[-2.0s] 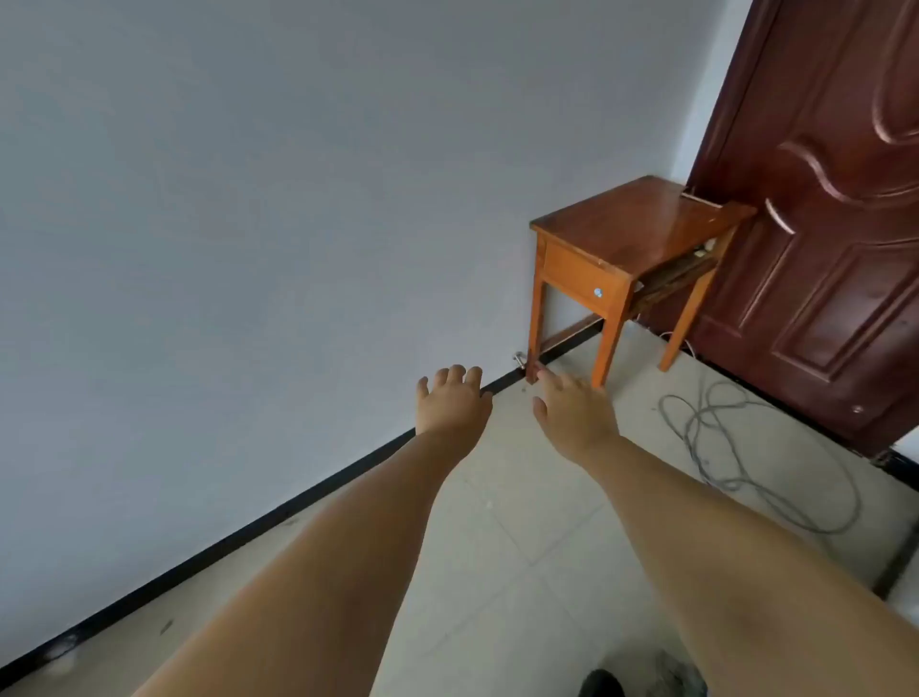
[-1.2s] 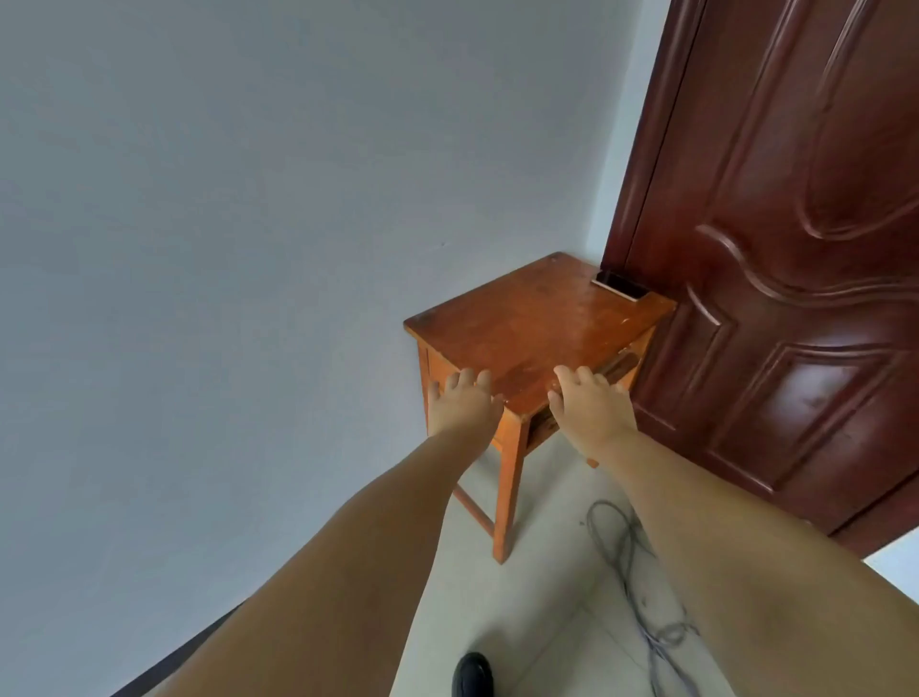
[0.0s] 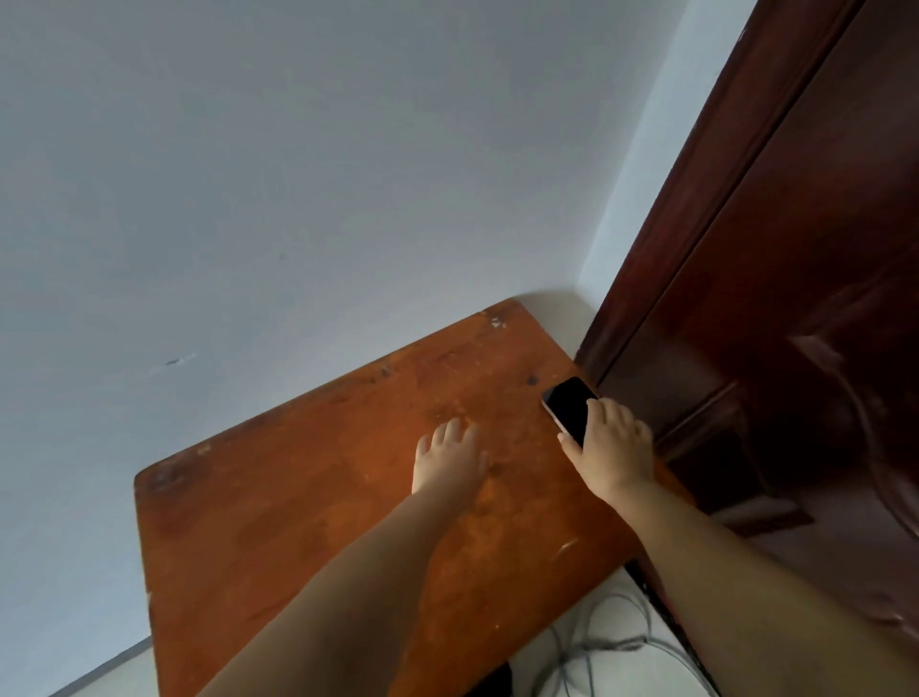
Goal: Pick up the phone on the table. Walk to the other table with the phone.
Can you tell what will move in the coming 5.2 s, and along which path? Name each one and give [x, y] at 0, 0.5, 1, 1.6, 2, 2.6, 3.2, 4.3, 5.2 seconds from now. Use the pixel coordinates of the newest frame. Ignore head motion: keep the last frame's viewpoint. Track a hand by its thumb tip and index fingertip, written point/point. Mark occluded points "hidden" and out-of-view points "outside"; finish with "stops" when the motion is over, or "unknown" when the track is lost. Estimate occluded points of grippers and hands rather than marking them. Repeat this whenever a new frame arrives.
black smartphone: [577, 412] [582, 415] [551, 368] [239, 424] outside hidden hidden hidden hidden
left hand: [487, 444]/[475, 414] [499, 436]/[487, 404] [484, 416]/[470, 381] [164, 500]/[143, 465] outside unknown
right hand: [561, 428]/[591, 400] [558, 433]/[608, 406] [531, 394]/[576, 350] [233, 472]/[264, 386] outside unknown

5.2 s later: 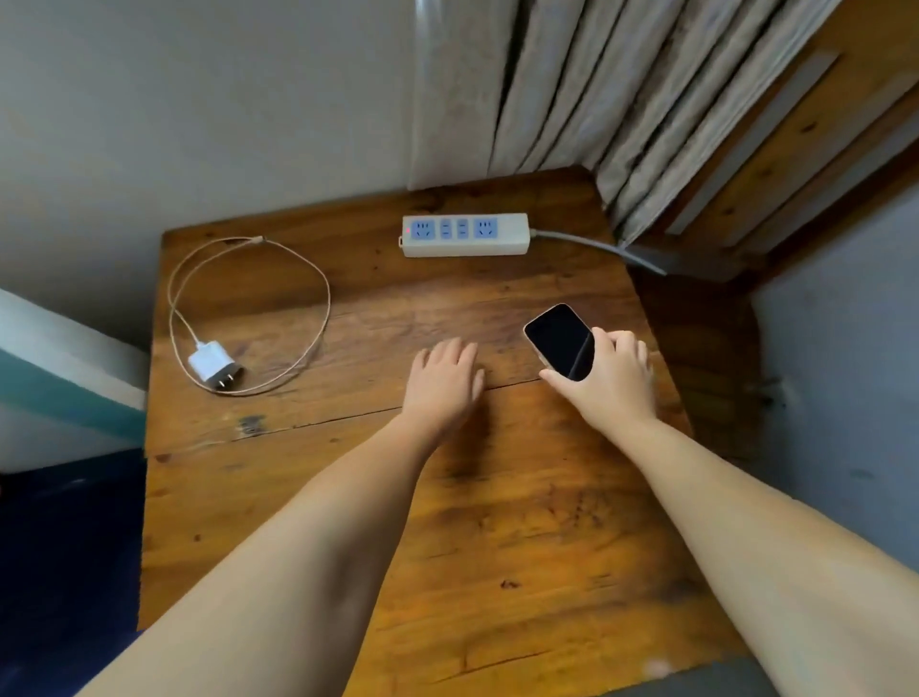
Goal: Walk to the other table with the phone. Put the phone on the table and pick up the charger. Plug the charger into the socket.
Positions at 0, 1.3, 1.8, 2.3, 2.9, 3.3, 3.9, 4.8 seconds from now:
white charger plug: [213, 364] [213, 364] [215, 359] [278, 290] [538, 136] [496, 205] [475, 217] [451, 202]
white charging cable: [309, 355] [309, 355] [346, 330] [308, 376] [390, 309] [461, 308] [489, 279] [475, 278]
left hand: [481, 366]/[474, 342] [297, 377]/[291, 354] [161, 352]/[165, 350] [173, 349]/[186, 350] [255, 306]/[277, 307] [298, 290]/[315, 274] [323, 297]/[339, 291] [321, 303]/[333, 292]
right hand: [543, 366]/[592, 333] [386, 301]/[394, 271] [194, 369]/[220, 329] [266, 298]/[283, 258] [552, 114]/[506, 132] [483, 190]/[502, 217] [472, 229]/[480, 208] [429, 191]/[426, 194]

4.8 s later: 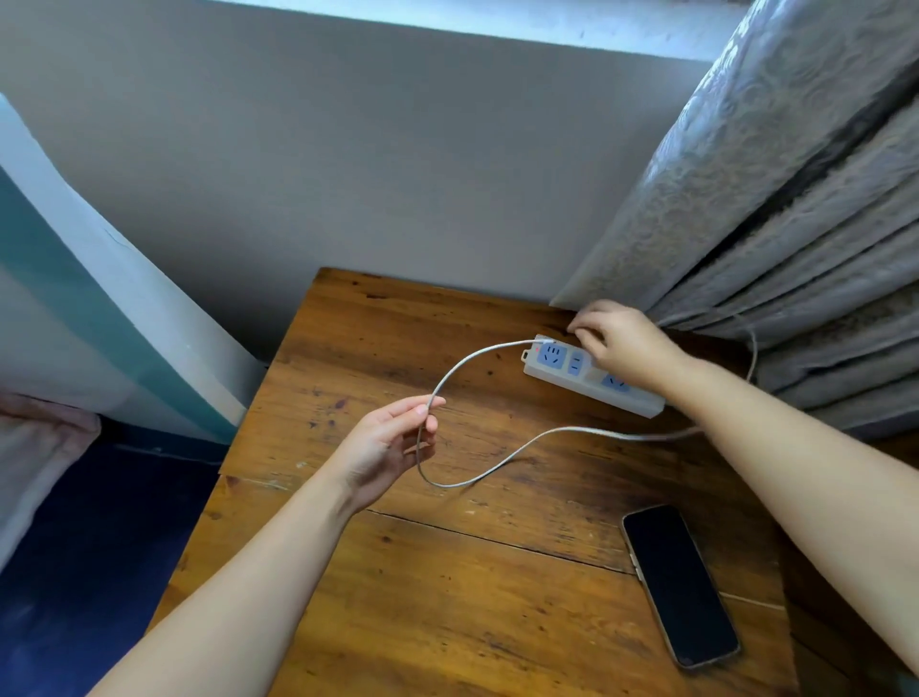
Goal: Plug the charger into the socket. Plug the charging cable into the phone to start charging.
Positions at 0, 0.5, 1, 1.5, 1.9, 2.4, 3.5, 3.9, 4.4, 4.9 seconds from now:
black smartphone: [679, 585] [679, 585] [674, 583] [593, 537] [482, 460] [428, 450] [418, 456] [423, 478] [411, 477] [400, 462]
white charging cable: [589, 430] [663, 495] [739, 475] [702, 430] [684, 412] [633, 445] [612, 458] [621, 457] stops
left hand: [431, 412]/[447, 404] [563, 481]/[583, 482] [620, 598]/[623, 567] [548, 508]/[578, 525] [440, 413]/[505, 429] [382, 410]/[451, 417] [370, 406]/[458, 428] [375, 429]/[431, 425] [369, 428]/[403, 414] [355, 415]/[389, 403]
right hand: [576, 332]/[570, 329] [705, 352]/[667, 354] [721, 539]/[716, 570] [646, 499]/[627, 520] [552, 429]/[524, 445] [464, 553]/[428, 570] [421, 569]/[392, 594] [467, 539]/[433, 521] [451, 537]/[429, 514] [439, 517]/[418, 497]

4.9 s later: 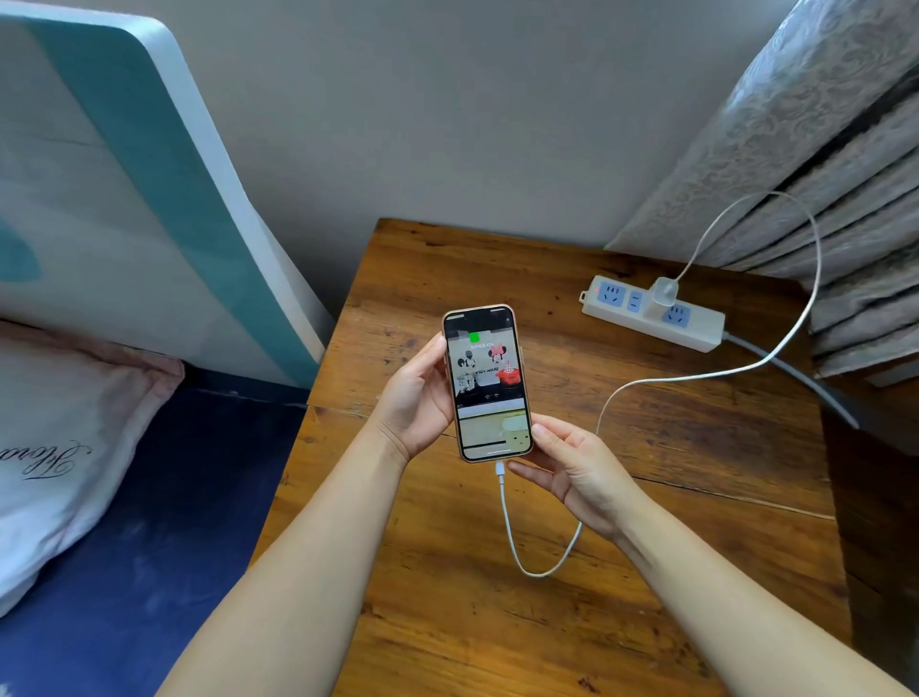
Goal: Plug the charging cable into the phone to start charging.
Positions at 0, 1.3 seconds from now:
black smartphone: [487, 382] [437, 369]
white charging cable: [686, 378] [667, 358]
left hand: [451, 338]/[473, 331] [402, 311]/[411, 325]
right hand: [528, 427]/[506, 412] [477, 394]/[471, 387]

